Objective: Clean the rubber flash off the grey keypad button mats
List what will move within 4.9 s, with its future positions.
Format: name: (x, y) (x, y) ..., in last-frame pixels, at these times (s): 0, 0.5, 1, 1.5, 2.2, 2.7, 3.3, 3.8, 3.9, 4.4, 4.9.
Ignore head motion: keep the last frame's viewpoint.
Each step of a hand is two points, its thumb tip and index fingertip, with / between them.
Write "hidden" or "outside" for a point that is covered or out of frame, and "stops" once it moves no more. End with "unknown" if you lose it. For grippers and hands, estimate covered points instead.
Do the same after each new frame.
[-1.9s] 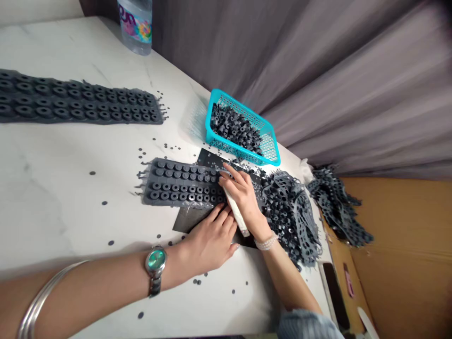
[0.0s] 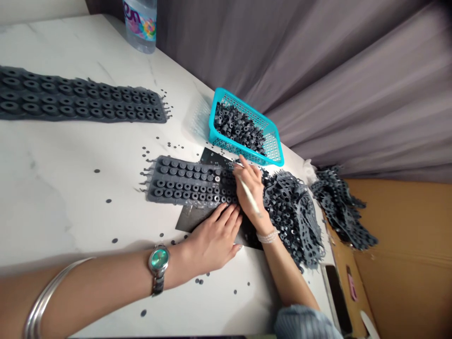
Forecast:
white flat hand tool: (249, 197) (248, 215) (247, 218) (264, 204) (240, 208) (250, 211) (239, 219) (252, 210) (253, 211) (260, 227) (249, 225)
grey rubber keypad mat: (201, 185) (201, 185) (201, 185) (205, 185) (204, 184) (206, 182) (206, 183) (218, 169) (220, 173) (221, 194) (217, 193)
left hand: (242, 243)/(240, 216) (241, 245)/(238, 218) (241, 245)/(238, 219) (242, 244)/(241, 215) (242, 245)/(240, 217) (242, 244)/(240, 216) (241, 244)/(238, 216) (221, 203)/(228, 188) (201, 181)/(216, 162) (183, 203)/(199, 185) (216, 217)/(223, 194)
right hand: (239, 175)/(231, 174) (232, 190)/(227, 187) (229, 192)/(224, 193) (247, 177)/(243, 178) (222, 182)/(218, 181) (229, 186)/(224, 185) (226, 188)/(218, 184) (235, 186)/(229, 185) (235, 187)/(229, 187) (240, 202)/(234, 202) (230, 197)/(225, 196)

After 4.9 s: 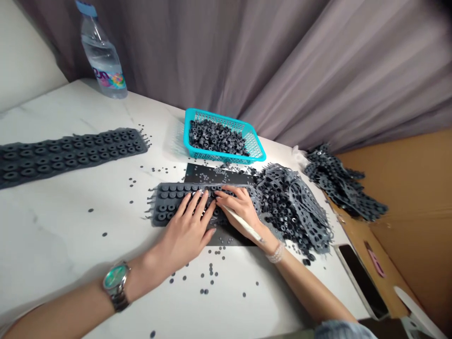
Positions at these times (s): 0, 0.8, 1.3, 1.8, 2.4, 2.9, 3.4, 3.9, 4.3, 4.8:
white flat hand tool: (244, 224) (240, 231) (243, 227) (239, 233) (238, 218) (231, 225) (236, 224) (231, 233) (240, 208) (225, 217)
left hand: (212, 225)/(214, 201) (211, 233)/(209, 208) (213, 234)/(209, 208) stops
right hand: (221, 203)/(216, 203) (222, 203)/(214, 203) (218, 202)/(214, 203) (215, 208)/(209, 207) (216, 196)/(210, 198) (209, 198)/(201, 199) (212, 203)/(206, 205) (210, 207)/(202, 207) (217, 189)/(211, 188) (203, 200)/(196, 201)

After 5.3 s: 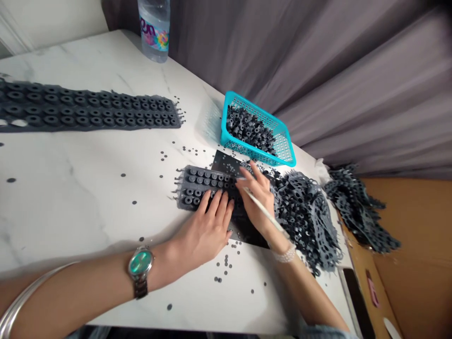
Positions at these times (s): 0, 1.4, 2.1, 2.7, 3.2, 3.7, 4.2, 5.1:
white flat hand tool: (266, 212) (247, 213) (254, 215) (245, 222) (250, 217) (249, 219) (252, 205) (257, 201)
right hand: (241, 185)/(236, 184) (224, 190)/(216, 189) (230, 191)/(222, 191) (229, 188)/(219, 186) (225, 194)/(217, 194) (222, 197)/(214, 196) (227, 181)/(221, 182) (227, 178)/(222, 178)

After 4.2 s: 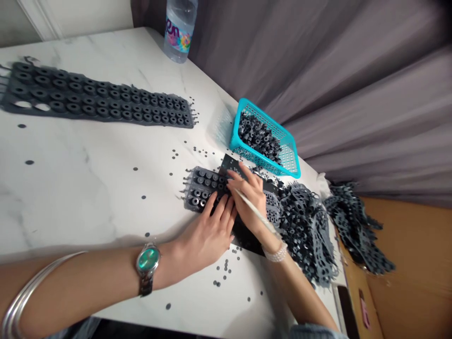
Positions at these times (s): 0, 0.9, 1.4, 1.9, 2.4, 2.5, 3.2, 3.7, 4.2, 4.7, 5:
white flat hand tool: (256, 212) (263, 209) (247, 223) (260, 206) (244, 212) (241, 214) (247, 215) (239, 228) (244, 222) (259, 197) (242, 206)
left hand: (233, 234)/(234, 208) (234, 234)/(236, 208) (232, 234)/(231, 214) (233, 233)/(235, 207) (233, 235)/(232, 212) (232, 234)/(232, 212) (232, 234)/(230, 215) (228, 233)/(230, 216) (232, 233)/(232, 211) stops
right hand: (234, 185)/(228, 186) (234, 182)/(229, 182) (223, 197)/(212, 196) (232, 181)/(226, 181) (217, 188)/(209, 188) (217, 188)/(207, 188) (219, 194)/(211, 195) (216, 196)/(207, 195) (218, 199)/(209, 197) (235, 173)/(228, 172) (215, 185)/(209, 186)

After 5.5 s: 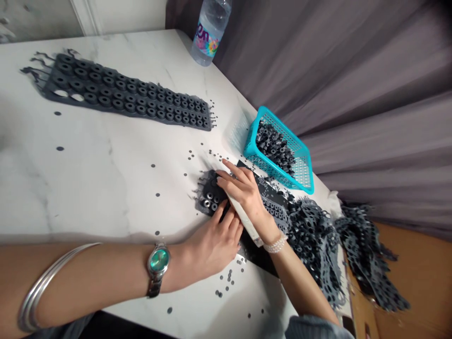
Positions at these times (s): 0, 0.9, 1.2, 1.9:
white flat hand tool: (245, 220) (252, 222) (245, 207) (352, 250)
left hand: (240, 243)/(239, 221) (241, 242)/(238, 220) (240, 243)/(241, 219) (229, 203)/(235, 178)
right hand: (226, 187)/(214, 185) (225, 199)/(214, 196) (223, 174)/(211, 173) (344, 232)/(320, 219)

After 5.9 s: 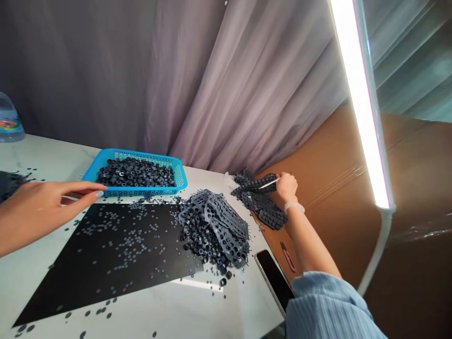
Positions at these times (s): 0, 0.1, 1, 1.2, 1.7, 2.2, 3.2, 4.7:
white flat hand tool: (269, 184) (276, 175) (254, 137) (274, 142) (315, 163) (338, 223) (187, 222) (181, 255)
grey rubber keypad mat: (260, 186) (267, 184) (208, 161) (238, 163) (295, 204) (308, 257) (75, 252) (76, 248)
grey rubber keypad mat: hidden (261, 201) (209, 209) (242, 197) (223, 215) (264, 210) stops
right hand: (277, 178)/(282, 178) (286, 169)/(289, 171) (259, 115)/(262, 131) (278, 130)/(276, 139) (323, 154)/(319, 161) (322, 197)/(335, 216) (180, 204)/(175, 210) (163, 236)/(156, 234)

